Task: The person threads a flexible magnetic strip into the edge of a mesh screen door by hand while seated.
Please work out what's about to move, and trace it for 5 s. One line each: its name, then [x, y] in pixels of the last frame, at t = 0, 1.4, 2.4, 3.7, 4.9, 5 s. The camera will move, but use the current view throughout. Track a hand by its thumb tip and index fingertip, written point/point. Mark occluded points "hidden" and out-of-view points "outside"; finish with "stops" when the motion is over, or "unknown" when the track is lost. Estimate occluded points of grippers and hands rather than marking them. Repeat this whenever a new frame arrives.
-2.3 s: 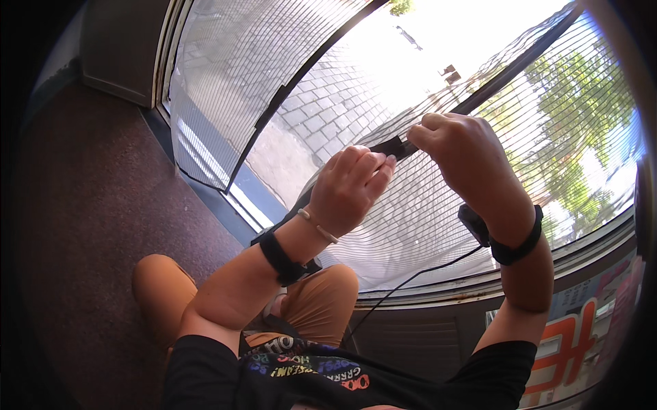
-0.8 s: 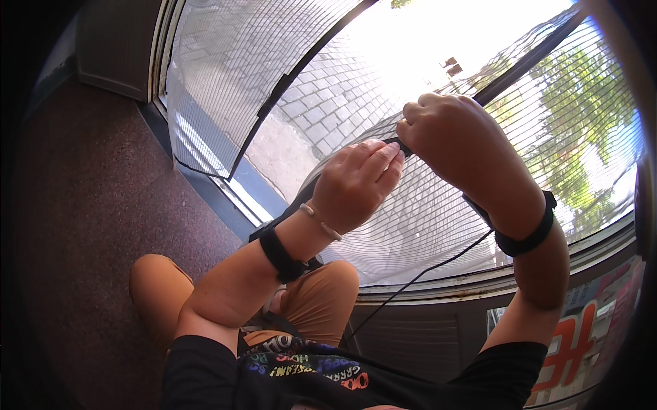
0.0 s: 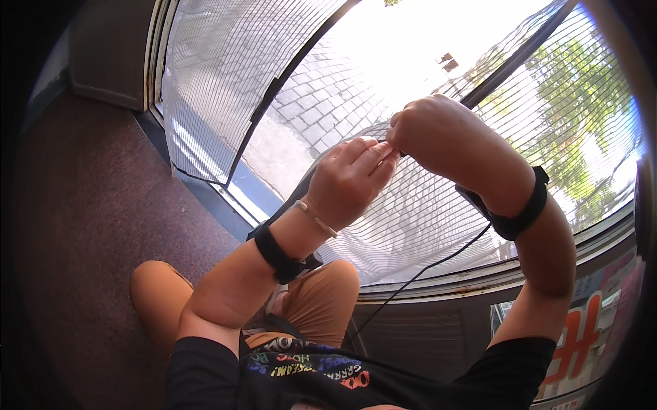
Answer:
striped mesh curtain panel with black edging: [436, 200] [447, 187] [444, 188] [448, 187] [447, 182] [449, 182]
left hand: [390, 163]/[393, 157] [357, 150]/[356, 136] [355, 151]/[355, 137] [358, 155]/[359, 140] [358, 144]/[359, 141] [358, 141]/[360, 141]
right hand: [404, 140]/[411, 141] [381, 145]/[380, 142] [379, 150]/[378, 143] [380, 145]/[381, 143] [349, 162]/[368, 152] [345, 160]/[366, 151]

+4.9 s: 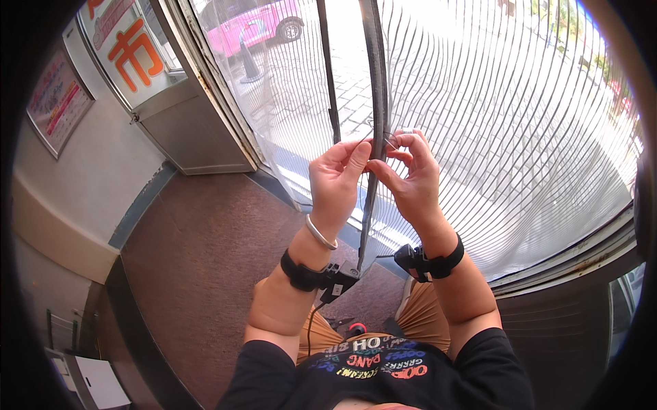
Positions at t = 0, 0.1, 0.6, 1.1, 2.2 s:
striped mesh curtain panel with black edging: [488, 138] [489, 137] [497, 130] [500, 110] [511, 124]
sewing needle with black thread: [389, 143] [392, 143] [397, 144] [383, 145] [350, 160]
left hand: [363, 146]/[372, 141] [362, 143]/[373, 141] [364, 142]/[375, 139] [372, 138]/[377, 136] [338, 156]/[350, 160]
right hand: [369, 164]/[387, 146] [367, 163]/[386, 146] [371, 163]/[390, 142] [377, 170]/[396, 141] [396, 167]/[413, 145]

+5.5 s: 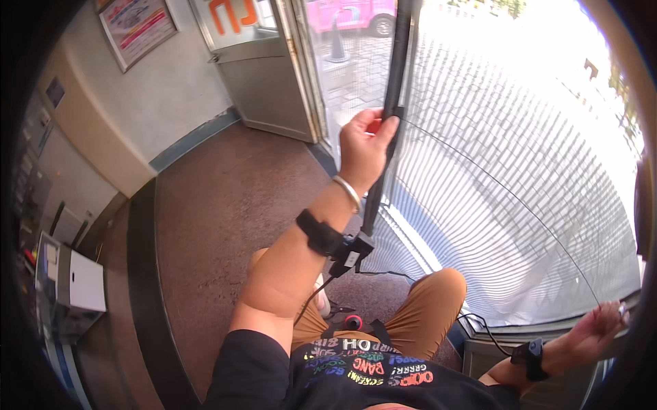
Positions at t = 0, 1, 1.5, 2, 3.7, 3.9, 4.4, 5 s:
striped mesh curtain panel with black edging: [503, 179] [524, 147] [524, 146] [528, 150] [564, 154] [566, 155] [557, 140] [530, 159]
sewing needle with black thread: [600, 306] [415, 126] [413, 127] [418, 129] hidden hidden hidden hidden
left hand: [394, 119]/[392, 117] [403, 135]/[410, 130] [402, 134]/[409, 128] [411, 139]/[411, 131] [417, 158]/[416, 144] [426, 163]/[421, 149] [419, 158]/[417, 145] [426, 147]/[426, 136]

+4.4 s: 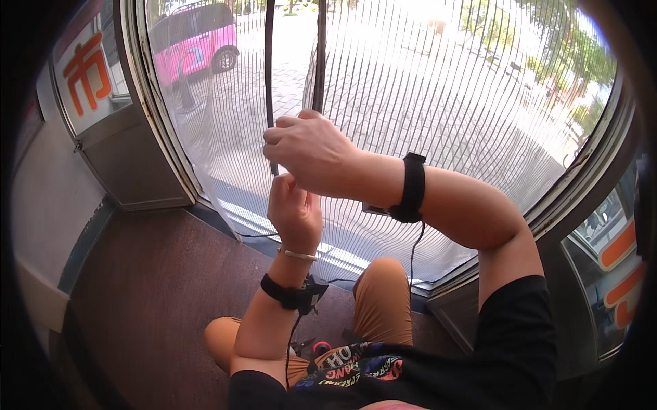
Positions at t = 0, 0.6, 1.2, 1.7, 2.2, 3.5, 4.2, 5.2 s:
striped mesh curtain panel with black edging: [436, 118] [417, 144] [431, 153] [415, 151] [418, 150] [427, 164] stops
sewing needle with black thread: hidden hidden hidden [434, 65] [315, 179] [334, 189] stops
left hand: [312, 184]/[307, 174] [314, 172]/[312, 162] [317, 172]/[313, 160] [308, 177]/[306, 172] [317, 179]/[313, 165] [326, 186]/[326, 186] [332, 189]/[331, 187] [334, 192]/[333, 189]
right hand: [280, 169]/[283, 161] outside unknown

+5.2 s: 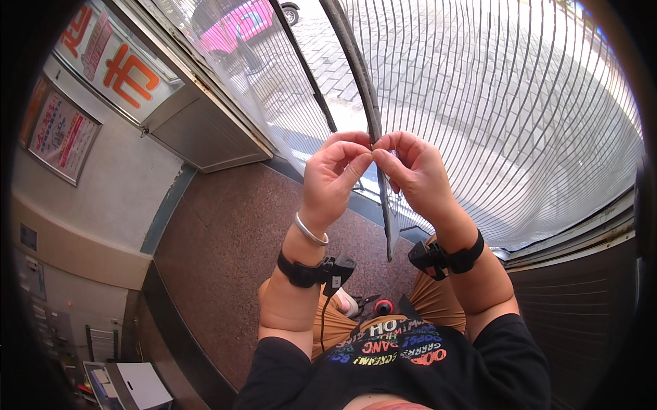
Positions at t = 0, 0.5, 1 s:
left hand: [369, 157]/[371, 153] [364, 156]/[367, 152] [354, 156]/[355, 152]
right hand: [375, 153]/[376, 156] [374, 161]/[377, 162] [364, 183]/[366, 180]

